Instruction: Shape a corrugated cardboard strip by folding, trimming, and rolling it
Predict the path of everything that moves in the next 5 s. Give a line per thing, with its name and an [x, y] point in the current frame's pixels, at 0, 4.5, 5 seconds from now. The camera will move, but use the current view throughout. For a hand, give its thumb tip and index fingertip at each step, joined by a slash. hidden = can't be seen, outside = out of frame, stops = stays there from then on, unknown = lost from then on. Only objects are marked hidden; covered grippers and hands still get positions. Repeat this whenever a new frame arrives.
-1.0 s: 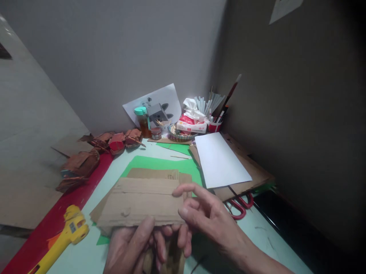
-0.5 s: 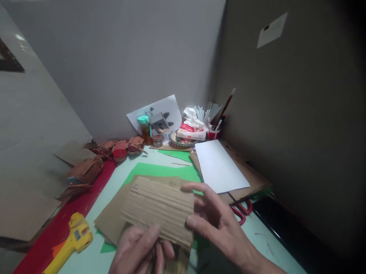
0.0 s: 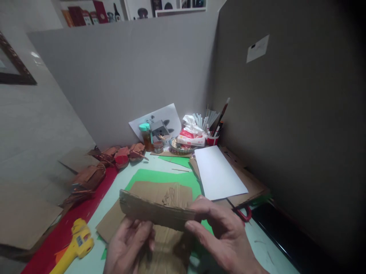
corrugated cardboard strip: [157, 212] [198, 208] [222, 203]
red-handled scissors: [241, 212] [240, 219] [259, 232]
left hand: [152, 217]/[149, 214] [180, 200]/[178, 198] [219, 188]/[214, 186]
right hand: [188, 221]/[188, 222] [235, 208]/[236, 206] unknown

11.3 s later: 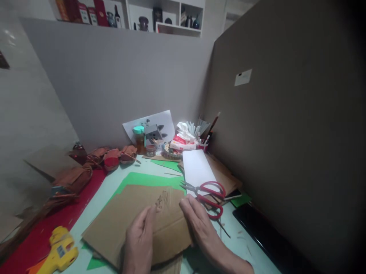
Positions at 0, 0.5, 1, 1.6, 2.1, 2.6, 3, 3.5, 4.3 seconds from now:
corrugated cardboard strip: [170, 231] [174, 235] [174, 232] [175, 229] [177, 243] [178, 235] [177, 234] [174, 243] [179, 245]
left hand: [158, 203]/[160, 212] [158, 201]/[159, 209] [172, 219]/[171, 217] [174, 220]/[174, 214] [172, 222]/[176, 231] [176, 219]/[185, 217] [177, 225]/[186, 223] [181, 228]/[188, 228] [180, 228]/[185, 227]

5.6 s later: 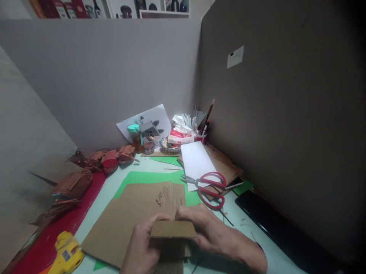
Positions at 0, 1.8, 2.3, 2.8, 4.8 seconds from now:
corrugated cardboard strip: [172, 234] [173, 234] [168, 208] [166, 208] [194, 176]
left hand: [166, 226]/[172, 226] [159, 204]/[164, 204] [147, 206]/[145, 193] [162, 227]/[155, 194] unknown
right hand: [182, 235]/[190, 232] [185, 223]/[184, 233] [193, 204]/[181, 201] [175, 220]/[171, 189] [208, 171]/[205, 171]

